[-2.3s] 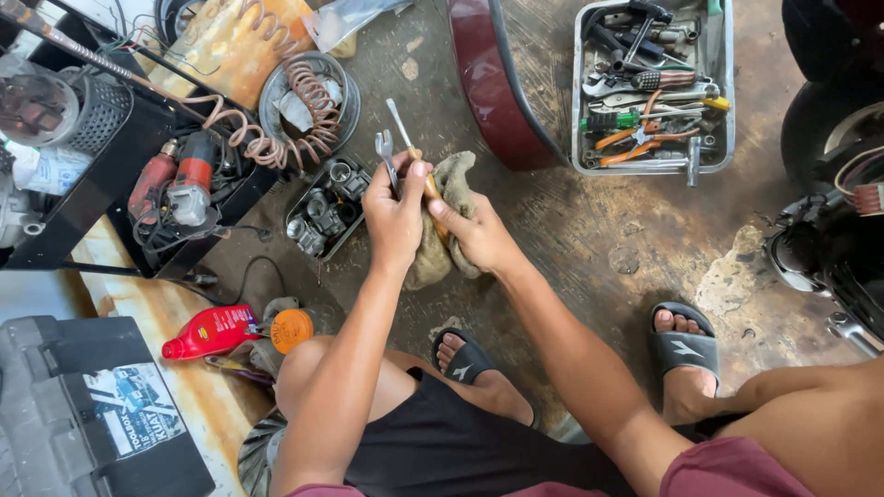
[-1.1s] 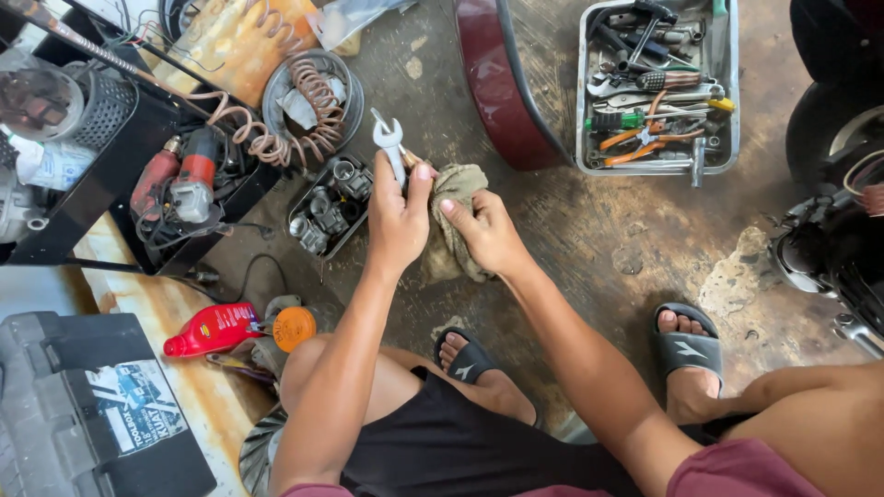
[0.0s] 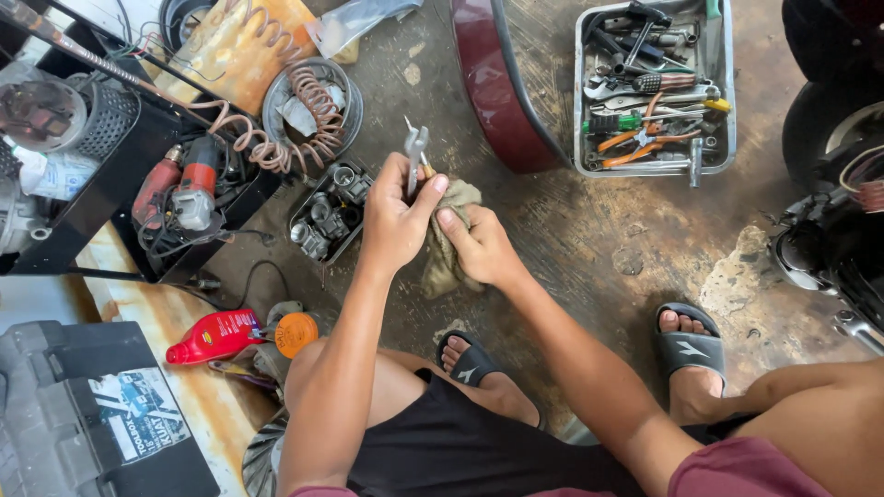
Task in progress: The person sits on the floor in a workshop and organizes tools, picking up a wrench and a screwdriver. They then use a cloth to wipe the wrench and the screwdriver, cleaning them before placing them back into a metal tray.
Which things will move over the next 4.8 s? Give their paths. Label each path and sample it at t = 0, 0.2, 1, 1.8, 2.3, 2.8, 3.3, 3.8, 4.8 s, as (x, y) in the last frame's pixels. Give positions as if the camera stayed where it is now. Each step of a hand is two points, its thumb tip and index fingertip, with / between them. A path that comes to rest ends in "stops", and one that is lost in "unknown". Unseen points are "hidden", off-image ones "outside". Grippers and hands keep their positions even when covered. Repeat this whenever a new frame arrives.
wooden-handled screwdriver: (427, 170) (397, 160) (398, 145) (376, 145) (370, 146) (372, 142) (379, 142) (365, 143) (374, 144)
silver combination wrench: (413, 173) (380, 163) (388, 164) (358, 167) (354, 170) (352, 163) (358, 163) (347, 166) (361, 169)
dirty olive cloth: (450, 237) (439, 221) (439, 241) (431, 235) (429, 229) (436, 238) (437, 229) (435, 233) (445, 226)
left hand: (443, 183)/(425, 184) (406, 155)/(394, 163) (412, 157)/(411, 164) (388, 151)/(383, 161) (381, 150)/(383, 163) (387, 145)/(381, 157) (392, 148)/(388, 161) (376, 147)/(375, 158) (390, 149)/(390, 160)
right hand: (440, 214)/(449, 242) (423, 249)/(423, 224) (431, 227)/(437, 241) (427, 235)/(441, 254) (426, 223)/(441, 249) (425, 236)/(445, 248) (429, 223)/(448, 249) (426, 225)/(443, 248) (437, 219)/(455, 246)

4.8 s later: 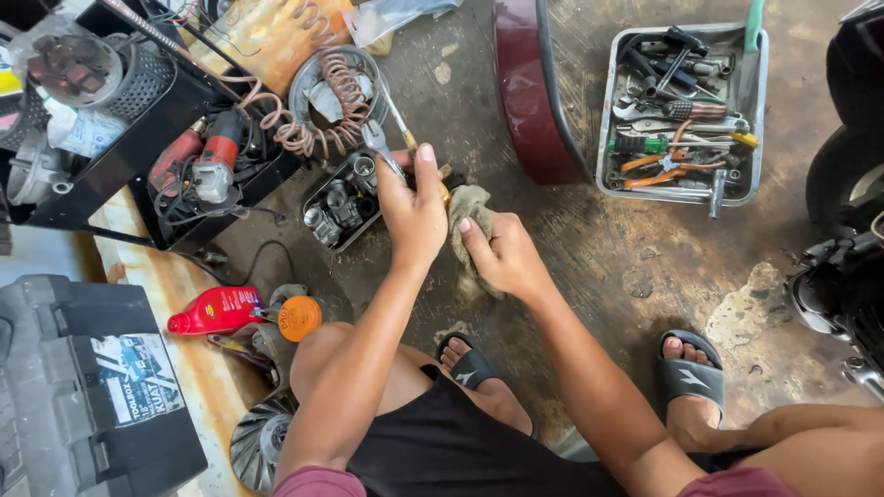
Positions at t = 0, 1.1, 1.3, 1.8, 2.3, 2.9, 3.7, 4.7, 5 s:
wooden-handled screwdriver: (410, 142) (407, 154) (406, 154) (404, 152) (413, 156) (421, 150) (439, 150) (438, 158) (427, 165)
silver combination wrench: (394, 166) (393, 168) (388, 167) (389, 167) (398, 168) (405, 170) (421, 173) (421, 172) (403, 160)
left hand: (426, 150)/(423, 160) (433, 150)/(421, 150) (428, 148)/(421, 154) (424, 148)/(424, 165) (435, 154)/(434, 165) (432, 156)/(448, 159) (451, 162)/(468, 163) (444, 162)/(464, 162) (415, 152)/(448, 148)
right hand: (463, 224)/(477, 253) (466, 221)/(465, 211) (458, 233)/(463, 216) (456, 231)/(462, 228) (468, 204)/(465, 222) (457, 234)/(464, 217) (469, 223)/(467, 216) (471, 215)/(463, 211) (497, 212)/(484, 204)

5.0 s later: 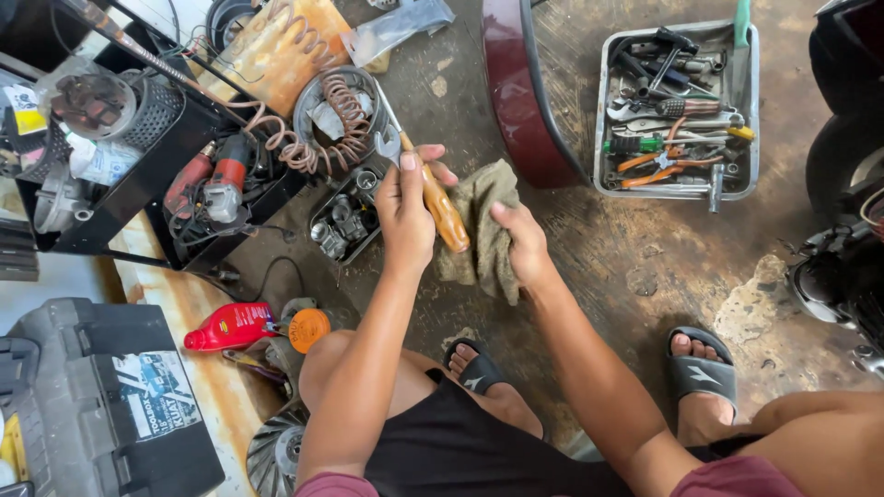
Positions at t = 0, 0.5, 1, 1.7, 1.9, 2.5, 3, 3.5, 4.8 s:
wooden-handled screwdriver: (420, 168) (404, 167) (399, 166) (412, 173) (404, 172) (413, 171) (453, 168) (538, 158) (579, 194)
silver combination wrench: (396, 166) (379, 170) (376, 167) (385, 158) (376, 161) (380, 161) (420, 172) (488, 190) (541, 192)
dirty olive cloth: (482, 228) (464, 227) (462, 227) (483, 229) (482, 222) (460, 232) (478, 219) (531, 206) (582, 199)
left hand: (408, 157)/(440, 152) (394, 162)/(425, 160) (391, 161)/(423, 164) (394, 158)/(426, 147) (386, 158)/(417, 145) (391, 159)/(421, 161) (438, 171)/(461, 169) (520, 199)/(504, 182) (549, 222)/(531, 199)
right hand: (492, 211)/(479, 204) (448, 238)/(443, 220) (442, 235)/(447, 229) (498, 175)/(489, 183) (494, 213)/(484, 198) (444, 251)/(444, 217) (455, 225)/(460, 216) (529, 176)/(523, 179) (627, 134)/(613, 140)

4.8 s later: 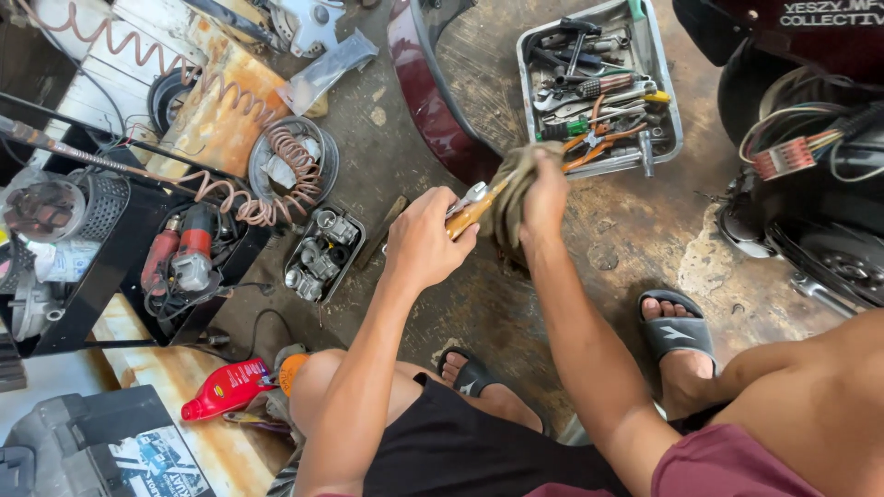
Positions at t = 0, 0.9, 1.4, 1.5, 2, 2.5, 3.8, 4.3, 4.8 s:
wooden-handled screwdriver: (485, 202) (571, 124) (603, 96) stops
silver combination wrench: (461, 204) (593, 97) (599, 100) (601, 96) (565, 122) (554, 168) (471, 136) (532, 147) (543, 148)
dirty olive cloth: (512, 200) (599, 195) (605, 196) (599, 200) (591, 161) (587, 152) (566, 178) (582, 157) (596, 152)
left hand: (475, 230)/(454, 213) (591, 106)/(585, 101) (593, 119)/(594, 96) (603, 124)/(596, 91) (558, 133)/(563, 126) (553, 176)/(547, 180) (463, 121)/(490, 133) (534, 150)/(546, 161) (545, 153)/(556, 160)
right hand: (533, 134)/(528, 141) (660, 174)/(653, 182) (675, 151)/(660, 169) (676, 145)/(662, 173) (643, 159)/(629, 134) (591, 129)/(585, 139) (576, 148)/(561, 165) (608, 157)/(583, 140) (609, 158)/(601, 148)

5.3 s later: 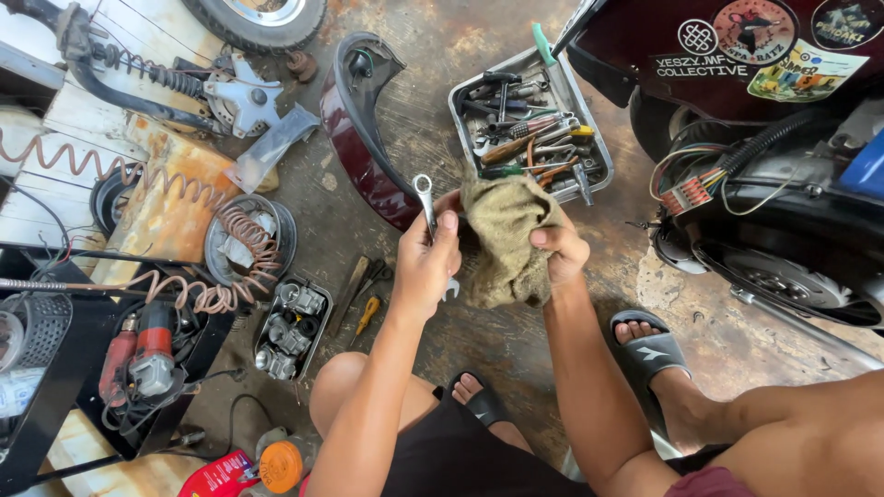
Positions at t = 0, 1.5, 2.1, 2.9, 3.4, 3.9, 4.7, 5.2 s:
silver combination wrench: (434, 232) (445, 201) (461, 209) (470, 211) (464, 219) stops
dirty olive cloth: (504, 237) (499, 238) (511, 233) (509, 232) (504, 236) (497, 239) (485, 240) (484, 241)
left hand: (448, 215)/(461, 198) (443, 211)/(455, 195) (457, 219)/(462, 198) (460, 217)/(467, 202) (456, 221)/(457, 215) (451, 218)/(455, 215) (446, 217)/(443, 213) (451, 214)/(452, 208)
right hand: (540, 242)/(520, 185) (474, 217)/(477, 202) (479, 213)/(485, 195) (480, 217)/(484, 206) (474, 227)/(480, 214) (470, 231)/(465, 201) (458, 229)/(458, 215) (462, 223)/(461, 207)

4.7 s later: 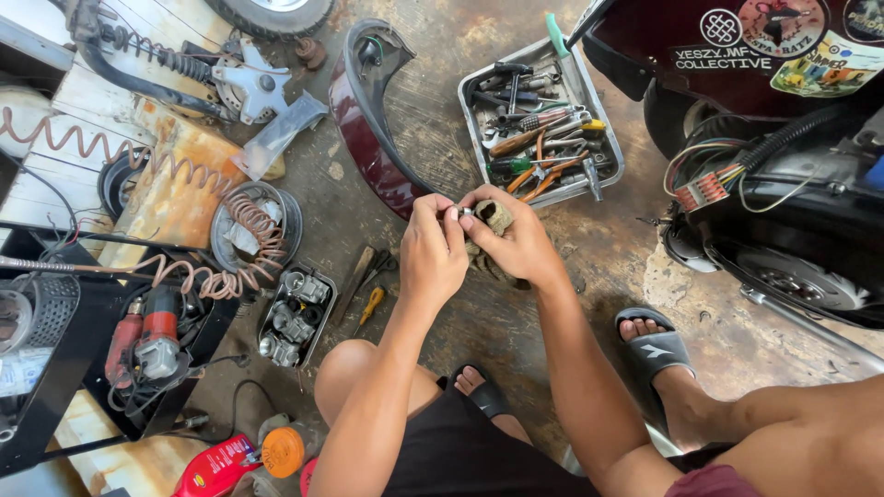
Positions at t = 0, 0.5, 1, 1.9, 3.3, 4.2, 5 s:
silver combination wrench: (463, 214) (466, 209) (453, 212) (452, 228) (467, 219) (452, 225) (464, 229)
dirty olive cloth: (490, 235) (489, 236) (486, 240) (476, 243) (478, 224) (467, 230) (471, 234)
left hand: (451, 211)/(448, 207) (456, 208)/(457, 202) (442, 204)/(437, 202) (433, 199)/(438, 198) (462, 205)/(459, 219) (439, 199)/(431, 215) (438, 203)/(439, 215)
right hand: (463, 224)/(463, 209) (467, 218)/(466, 201) (475, 210)/(463, 195) (454, 230)/(455, 210) (463, 231)/(464, 210) (449, 241)/(449, 211) (454, 236)/(458, 232)

